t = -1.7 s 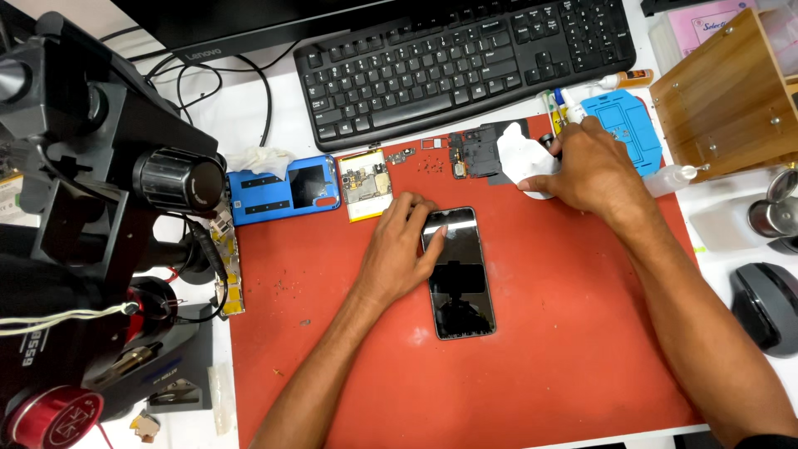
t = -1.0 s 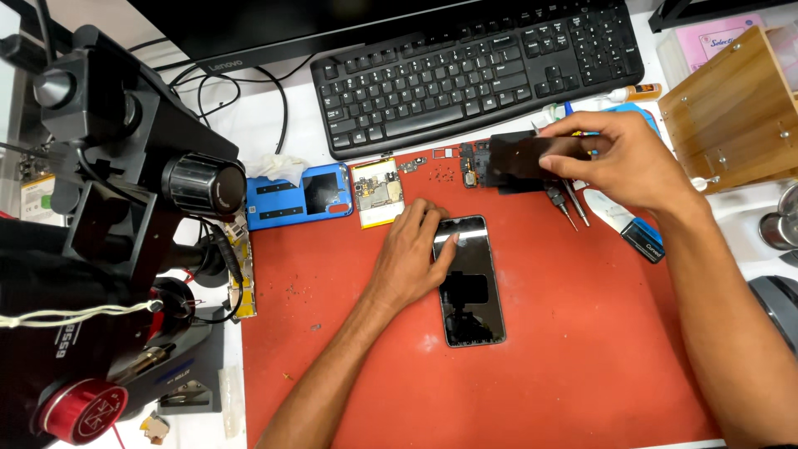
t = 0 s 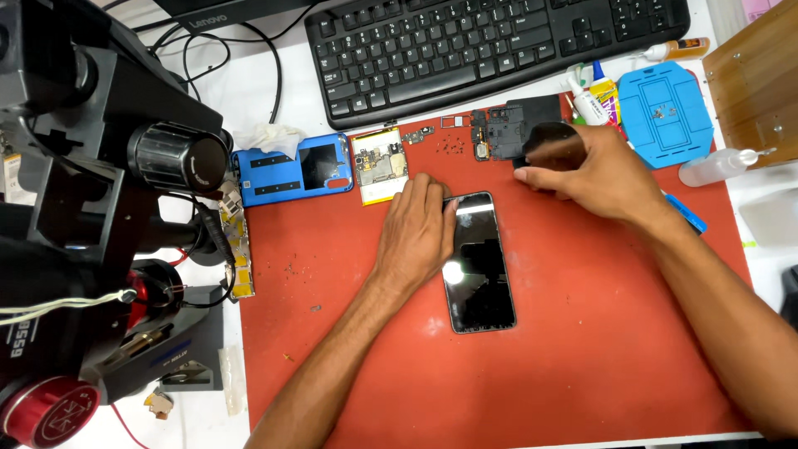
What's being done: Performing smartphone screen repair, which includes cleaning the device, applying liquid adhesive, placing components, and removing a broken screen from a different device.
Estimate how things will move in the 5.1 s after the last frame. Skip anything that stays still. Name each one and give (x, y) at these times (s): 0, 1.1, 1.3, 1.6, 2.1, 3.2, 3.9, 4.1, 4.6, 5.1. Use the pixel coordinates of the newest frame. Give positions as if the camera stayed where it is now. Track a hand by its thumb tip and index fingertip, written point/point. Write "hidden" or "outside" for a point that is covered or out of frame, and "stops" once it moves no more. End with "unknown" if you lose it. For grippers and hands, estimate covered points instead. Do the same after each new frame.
thin shiny metal pry card: (554, 152) (525, 190) (522, 185) (526, 188) (530, 193) (518, 185) (528, 197) (533, 196) (530, 187) (529, 194)
black smartphone with cracked screen: (478, 262) (473, 257) (473, 256) (475, 252) (474, 249) (459, 238) (467, 241) (467, 245) (466, 238) (465, 238)
left hand: (454, 204)/(446, 205) (451, 195)/(440, 195) (472, 210)/(450, 191) (467, 202)/(454, 186) (471, 208)/(454, 181) (467, 202)/(442, 177) (471, 199)/(455, 172) (473, 204)/(457, 178) (471, 188)/(459, 169) (469, 189)/(457, 172)
right hand: (527, 180)/(529, 166) (503, 190)/(499, 188) (496, 185)/(497, 178) (501, 178)/(501, 181) (503, 183)/(510, 184) (493, 172)/(502, 177) (501, 183)/(525, 197) (499, 182)/(524, 192) (495, 171)/(496, 178) (496, 177)/(521, 189)

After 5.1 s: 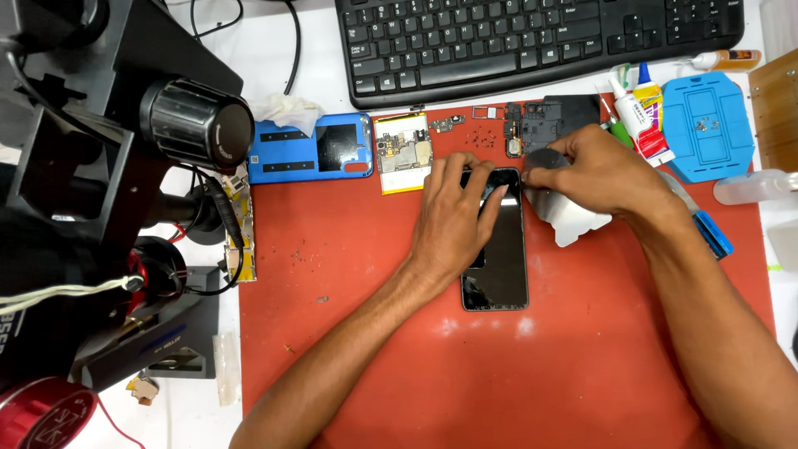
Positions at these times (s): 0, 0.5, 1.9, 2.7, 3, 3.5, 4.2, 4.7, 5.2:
thin shiny metal pry card: (564, 198) (562, 200) (552, 214) (559, 237) (560, 241) (564, 250) (599, 225) (583, 169) (659, 165)
black smartphone with cracked screen: (494, 239) (493, 240) (492, 240) (493, 240) (493, 240) (494, 241) (496, 240) (502, 251) (513, 253)
left hand: (502, 188)/(492, 168) (502, 187)/(493, 169) (502, 188)/(489, 170) (501, 189)/(492, 170) (501, 188)/(492, 171) (499, 189)/(490, 174) (504, 189)/(490, 157) (541, 230)/(504, 179) (542, 224)/(514, 178)
right hand: (529, 177)/(556, 193) (528, 178)/(552, 195) (525, 185)/(542, 199) (527, 206)/(535, 229) (528, 214)/(549, 226) (525, 225)/(552, 237) (550, 198)/(577, 216) (542, 181)/(568, 136) (632, 154)/(653, 190)

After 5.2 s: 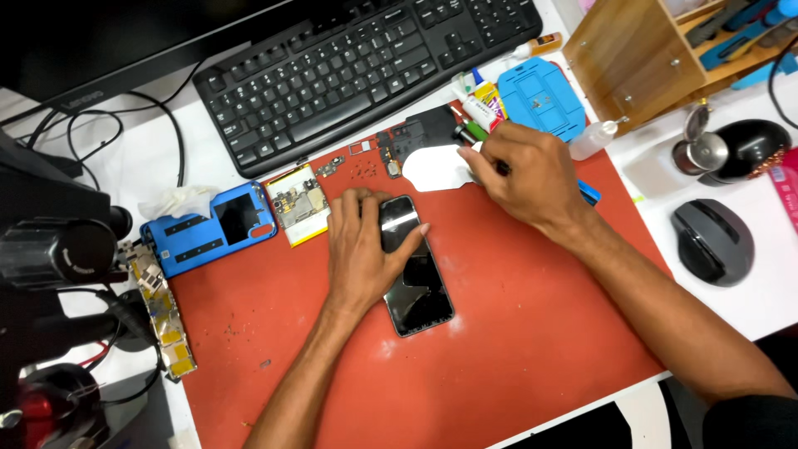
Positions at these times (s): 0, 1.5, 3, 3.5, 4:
small clear needle-tip squeeze bottle: (591, 141) (416, 197) (409, 215) (439, 175) (452, 173)
left hand: (425, 232)/(388, 202) (397, 209)/(393, 196) (369, 216)/(376, 212) (343, 196)/(349, 182) (395, 217)/(385, 200)
right hand: (466, 152)/(495, 174) (400, 207)/(395, 188) (388, 225)/(381, 213) (408, 196)/(417, 166) (433, 193)/(427, 166)

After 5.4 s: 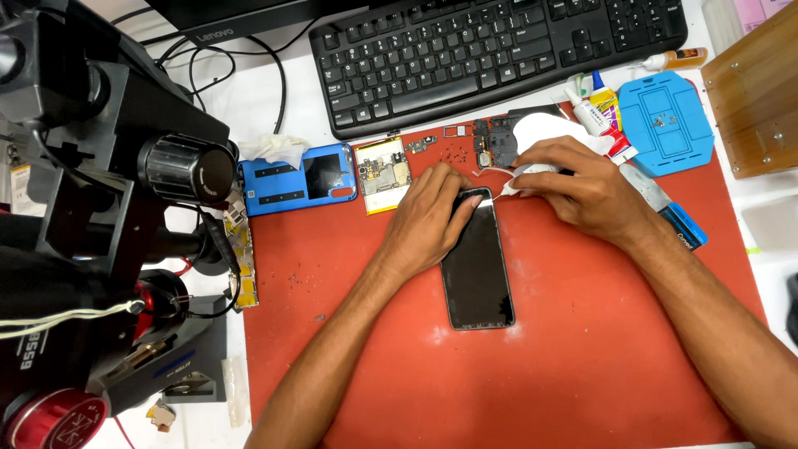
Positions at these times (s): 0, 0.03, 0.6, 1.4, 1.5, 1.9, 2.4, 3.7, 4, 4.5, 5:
small clear needle-tip squeeze bottle: (531, 178) (531, 178) (531, 183) (530, 199) (530, 201) (527, 212) (527, 218) (523, 234) (522, 241) (522, 251) (540, 163)
left hand: (476, 200)/(469, 189) (477, 200)/(469, 189) (477, 200)/(470, 190) (477, 200)/(470, 190) (477, 200)/(470, 190) (478, 201)/(469, 190) (479, 200)/(466, 194) (481, 200)/(467, 195) (483, 205)/(469, 195) (484, 203)/(470, 195) (489, 223)/(477, 198)
right hand: (522, 187)/(514, 184) (522, 187)/(514, 184) (523, 193)/(513, 191) (526, 207)/(512, 214) (526, 209)/(512, 218) (528, 212)/(513, 231) (544, 212)/(517, 233) (538, 230)/(518, 255) (543, 238)/(518, 264) (525, 257)/(517, 280) (522, 182)/(539, 142)

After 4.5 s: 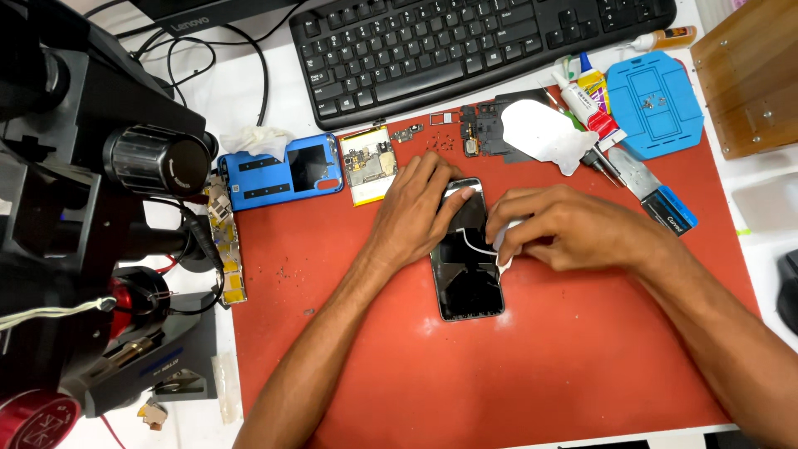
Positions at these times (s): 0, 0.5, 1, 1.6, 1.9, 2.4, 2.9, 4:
small clear needle-tip squeeze bottle: (510, 238) (528, 149) (528, 163) (526, 186) (523, 189) (521, 190) (525, 191) (550, 174)
left hand: (470, 190)/(458, 183) (477, 212)/(465, 186) (481, 214)/(472, 184) (466, 190)/(452, 169) (465, 189)/(451, 168) (468, 193)/(454, 171) (477, 200)/(461, 176) (476, 198)/(456, 170)
right hand: (513, 244)/(506, 268) (509, 169)/(526, 127) (500, 174)/(511, 146) (495, 193)/(497, 169) (496, 194)/(496, 172) (498, 194)/(492, 172) (502, 196)/(489, 172) (521, 183)/(519, 154)

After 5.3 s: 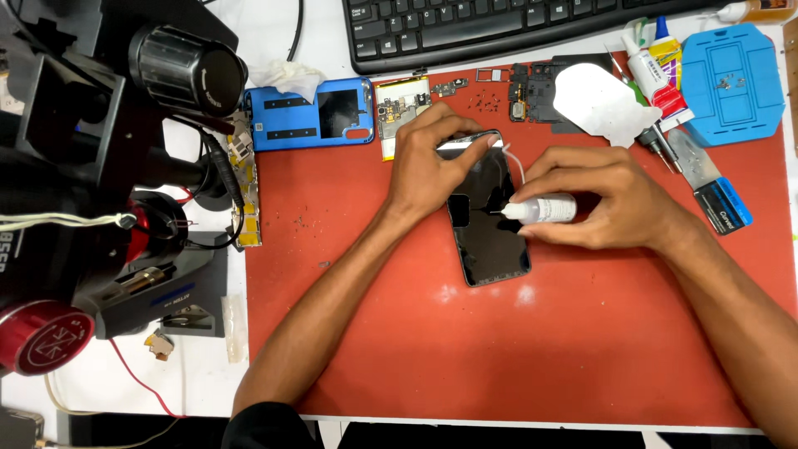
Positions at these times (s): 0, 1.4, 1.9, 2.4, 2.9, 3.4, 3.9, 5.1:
small clear needle-tip squeeze bottle: (545, 210) (514, 257) (513, 262) (514, 269) (516, 275) (512, 265) (519, 278) (571, 162)
right hand: (518, 230)/(515, 200) (493, 269)/(477, 248) (493, 279)/(476, 255) (494, 289)/(475, 265) (497, 295)/(478, 274) (492, 283)/(475, 261) (501, 299)/(480, 278) (559, 186)/(571, 150)

